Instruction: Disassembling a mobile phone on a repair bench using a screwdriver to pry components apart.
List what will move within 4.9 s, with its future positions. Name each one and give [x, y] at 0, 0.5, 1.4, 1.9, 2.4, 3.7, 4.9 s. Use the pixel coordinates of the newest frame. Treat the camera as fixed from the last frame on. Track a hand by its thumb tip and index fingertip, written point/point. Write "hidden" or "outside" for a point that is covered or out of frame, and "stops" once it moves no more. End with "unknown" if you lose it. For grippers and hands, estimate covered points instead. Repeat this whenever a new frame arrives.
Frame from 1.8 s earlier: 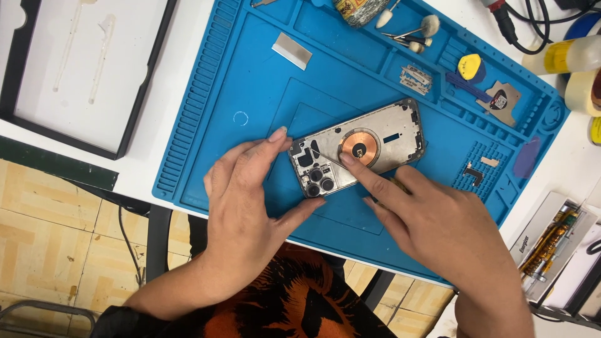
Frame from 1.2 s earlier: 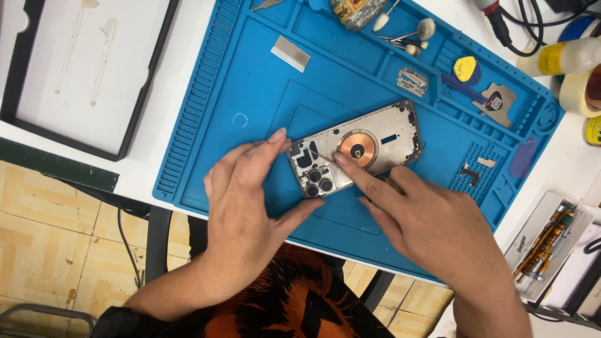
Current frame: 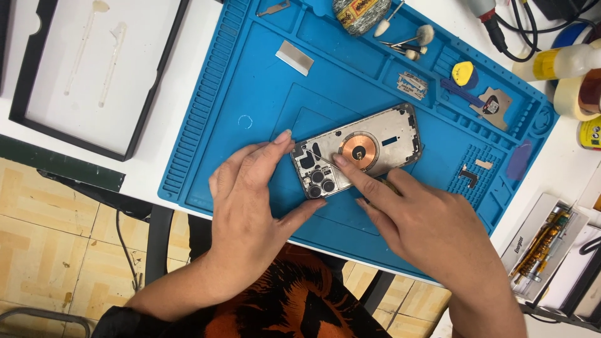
black and yellow electric screwdriver tool: [386, 188] [385, 187] [384, 189] [386, 189] [392, 197] [373, 206] [370, 214]
left hand: [324, 197]/[282, 141] [324, 198]/[284, 140] [325, 197]/[285, 141] [326, 197]/[284, 141] [321, 205]/[313, 146] unknown
right hand: [364, 206]/[341, 162] [366, 208]/[340, 163] [365, 210]/[338, 167] [367, 209]/[341, 165] [372, 208]/[359, 154] [361, 212]/[336, 159] [355, 221]/[325, 168]

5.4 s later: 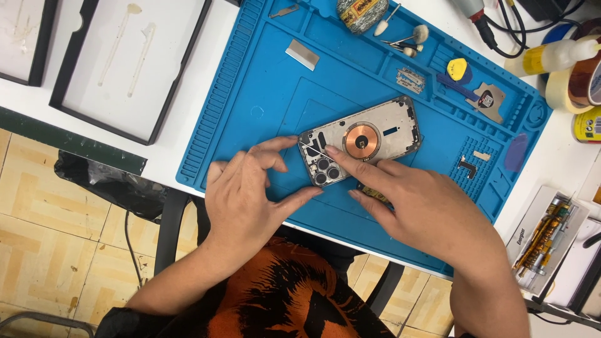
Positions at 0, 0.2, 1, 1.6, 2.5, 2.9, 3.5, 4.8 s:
black and yellow electric screwdriver tool: [372, 192] [371, 193] [374, 189] [371, 190] [372, 191] [380, 194] [435, 196] outside
left hand: [323, 183]/[277, 169] [322, 183]/[277, 169] [321, 185]/[279, 163] [321, 183]/[278, 162] [320, 183]/[280, 162] [317, 199]/[280, 159] [321, 94]/[326, 67] [234, 318]/[262, 312]
right hand: [357, 200]/[330, 149] [356, 201]/[328, 152] [358, 196]/[335, 142] [356, 198]/[331, 146] [355, 199]/[331, 149] [360, 206]/[336, 149] [411, 205]/[401, 143] [292, 83]/[303, 73]

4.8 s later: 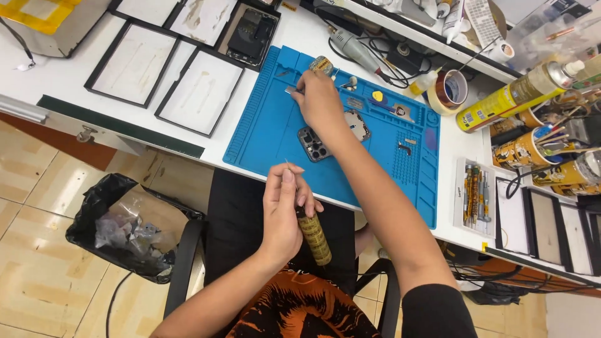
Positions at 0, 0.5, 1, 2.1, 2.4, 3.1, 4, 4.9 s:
black and yellow electric screwdriver tool: [310, 228] [334, 237] [369, 273] [360, 288] [360, 288] [356, 287] [349, 276] [345, 258]
flat silver scraper blade: [290, 90] [311, 89] [385, 228] [369, 234] [366, 231] [363, 228] [334, 135] [313, 91]
left hand: [287, 173]/[302, 173] [327, 180]/[339, 181] [390, 233]/[389, 213] [379, 240]/[386, 253] [376, 234]/[383, 250] [372, 232]/[377, 251] [339, 221]/[359, 228] [328, 223]/[345, 225]
right hand: [295, 93]/[300, 88] [322, 102]/[322, 96] [400, 234]/[397, 205] [387, 232]/[379, 229] [385, 227]/[377, 226] [382, 227]/[374, 226] [348, 136]/[345, 134] [332, 273]/[341, 212]

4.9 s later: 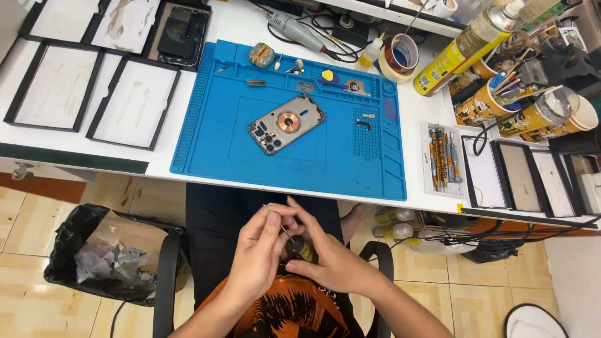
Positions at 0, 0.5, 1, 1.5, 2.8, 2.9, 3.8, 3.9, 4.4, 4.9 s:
phone chassis with copper coil: [286, 124] [286, 124] [286, 124] [286, 124] [280, 111] stops
black and yellow electric screwdriver tool: [298, 248] [326, 292] [327, 313] [339, 265] [289, 121] [290, 122] [290, 121] [289, 121] hidden hidden
left hand: [273, 216]/[293, 214] [265, 287]/[286, 271] [266, 304]/[270, 291] [101, 269]/[96, 261] [255, 120]/[230, 130] stops
right hand: [286, 266]/[290, 201] [315, 308]/[288, 291] [316, 330]/[294, 326] [329, 274]/[306, 243] [284, 146]/[265, 121] [284, 146]/[266, 122] [284, 143]/[266, 120] [285, 143]/[264, 121] [286, 148]/[266, 126] [286, 152]/[268, 131]

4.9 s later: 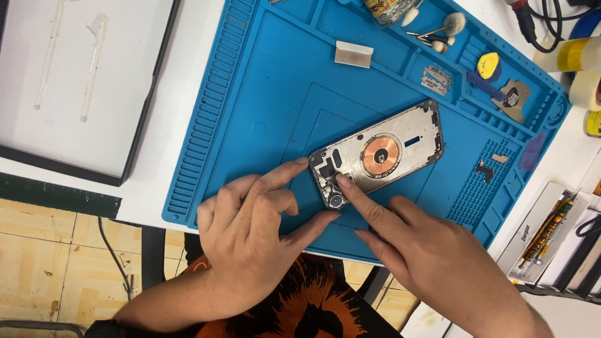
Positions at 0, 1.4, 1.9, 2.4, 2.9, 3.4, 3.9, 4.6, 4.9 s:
phone chassis with copper coil: [377, 155] [378, 158] [376, 159] [375, 160] [374, 165] [376, 167] stops
right hand: [361, 244]/[341, 180] [366, 257]/[348, 193] [353, 251]/[341, 185] [329, 252]/[334, 187] [327, 252]/[334, 186] [325, 250]/[335, 180] [323, 256]/[332, 184] stops

